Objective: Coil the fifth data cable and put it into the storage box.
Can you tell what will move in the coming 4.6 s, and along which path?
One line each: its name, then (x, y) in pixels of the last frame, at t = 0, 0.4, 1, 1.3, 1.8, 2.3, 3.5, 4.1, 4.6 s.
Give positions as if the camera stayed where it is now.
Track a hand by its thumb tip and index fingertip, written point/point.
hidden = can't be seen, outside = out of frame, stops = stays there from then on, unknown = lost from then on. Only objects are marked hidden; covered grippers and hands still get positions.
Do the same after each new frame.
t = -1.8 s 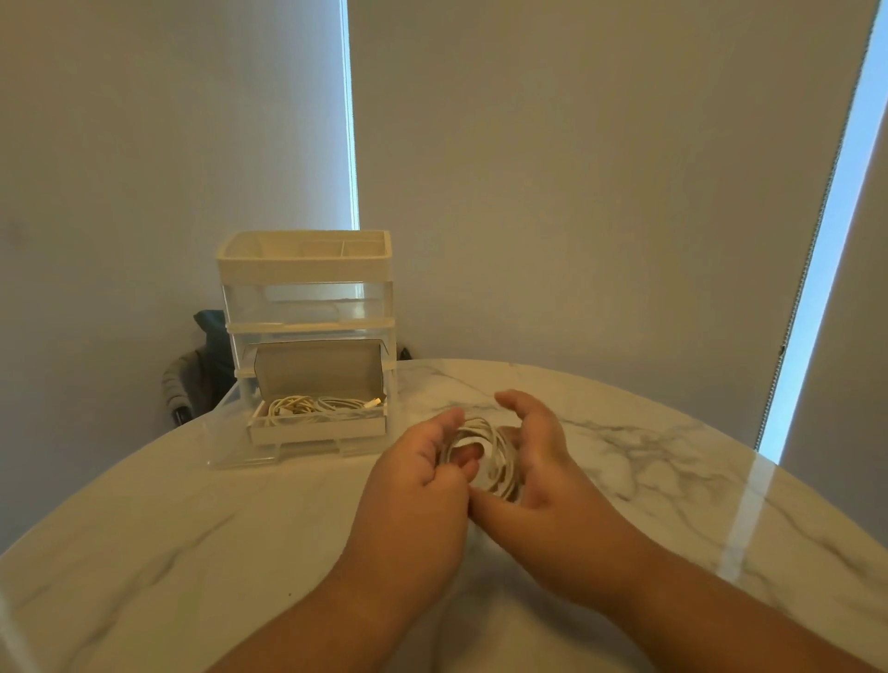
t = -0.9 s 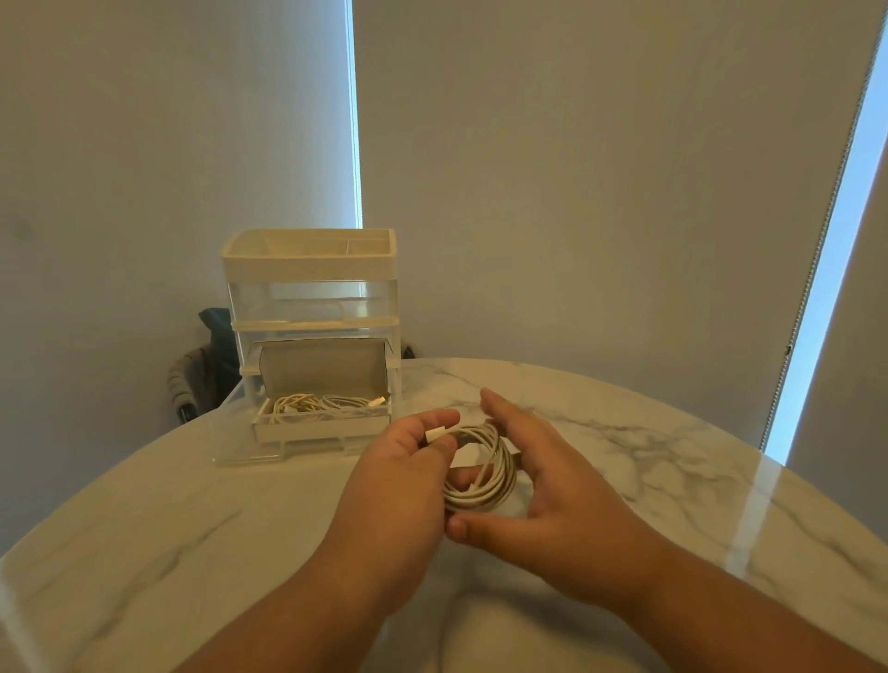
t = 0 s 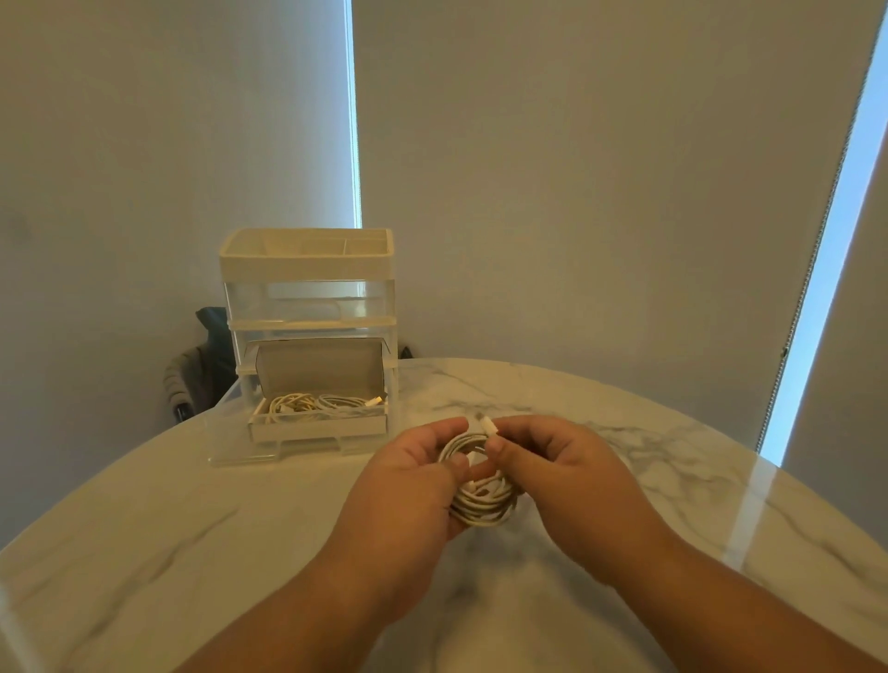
coiled white data cable: (479, 477) (495, 472) (489, 471) (480, 464) (449, 451) (480, 469) (494, 472) (490, 473) (481, 482)
left hand: (460, 461)/(478, 424) (480, 456)/(493, 433) (490, 443)/(499, 473) (452, 425)/(472, 456) (423, 425)/(445, 448) (463, 434)/(489, 457) (500, 435)/(505, 467) (477, 410)/(509, 447) (466, 415)/(497, 450)
right hand: (489, 442)/(479, 428) (508, 432)/(486, 442) (496, 434)/(471, 450) (497, 433)/(476, 450) (506, 426)/(482, 434) (478, 443)/(493, 448) (488, 462)/(471, 464) (492, 423)/(459, 413) (493, 432)/(464, 415)

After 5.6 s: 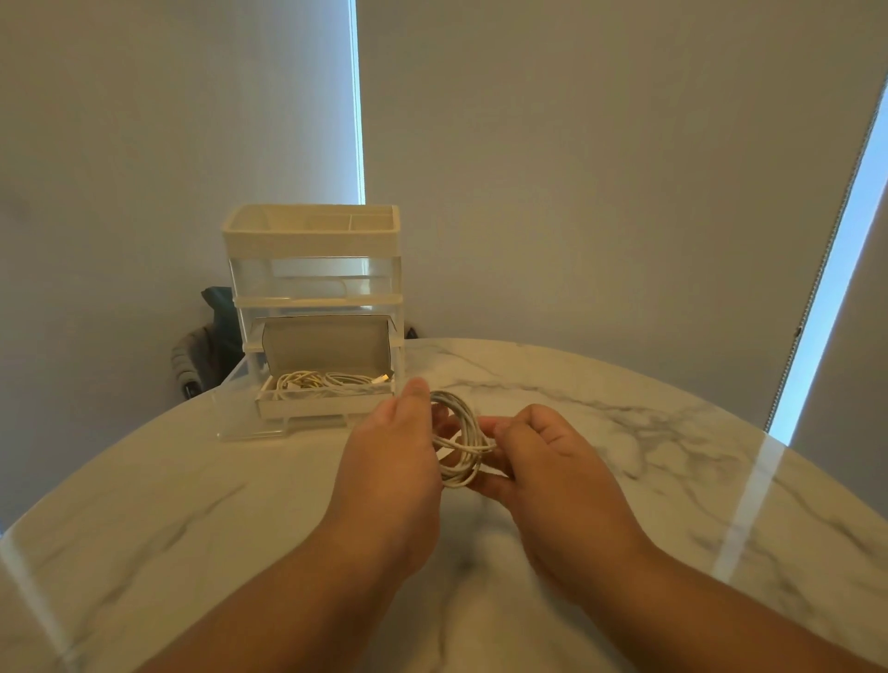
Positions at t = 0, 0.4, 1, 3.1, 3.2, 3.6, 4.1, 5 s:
coiled white data cable: (457, 438) (463, 443) (466, 442) (330, 356) (325, 350) (322, 370) (323, 377) (332, 379)
left hand: (419, 373)/(456, 404) (427, 377)/(457, 403) (430, 390)/(467, 414) unknown
right hand: (497, 426)/(484, 445) (487, 418)/(488, 439) (443, 451)/(447, 386) (319, 382)/(321, 353) (312, 370)/(312, 348) (326, 377)/(330, 369) (320, 379)/(339, 395) (335, 372)/(337, 375)

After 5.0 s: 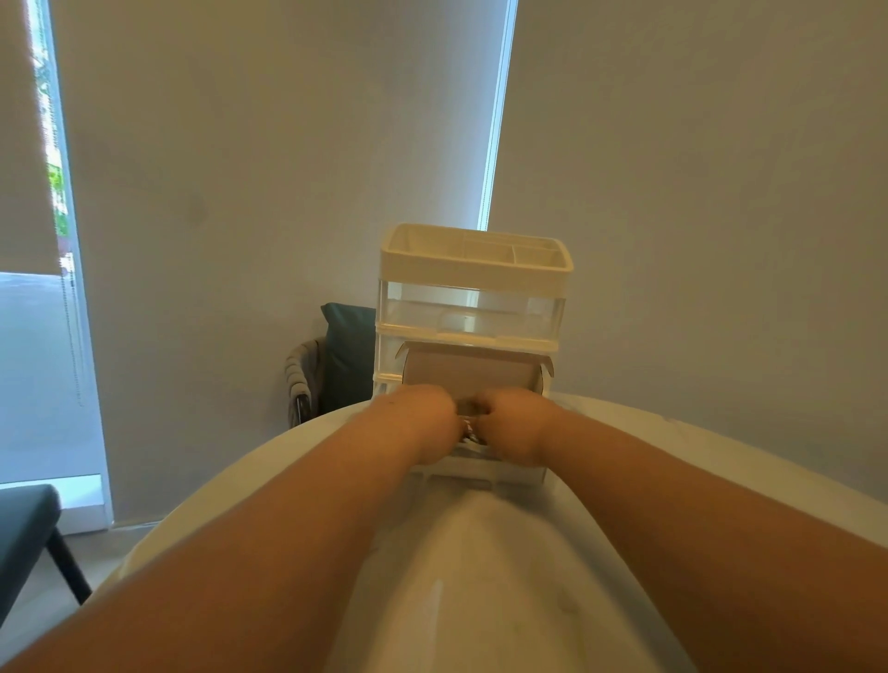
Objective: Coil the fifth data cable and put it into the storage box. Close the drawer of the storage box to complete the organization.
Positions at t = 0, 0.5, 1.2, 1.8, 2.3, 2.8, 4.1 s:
small white cardboard box with hinged lid: (469, 420) (475, 420) (473, 427) (471, 436) (471, 438) (472, 440) (480, 441)
left hand: (445, 432)/(443, 426) (468, 384)/(469, 384) (419, 389)/(415, 367) (447, 410)/(441, 403) (434, 428)/(427, 409) (434, 423)/(432, 413) (470, 423)/(445, 438)
right hand: (477, 422)/(473, 424) (482, 397)/(482, 416) (548, 385)/(529, 372) (523, 406)/(512, 413) (509, 431)/(512, 428) (511, 424)/(524, 447) (491, 441)/(526, 466)

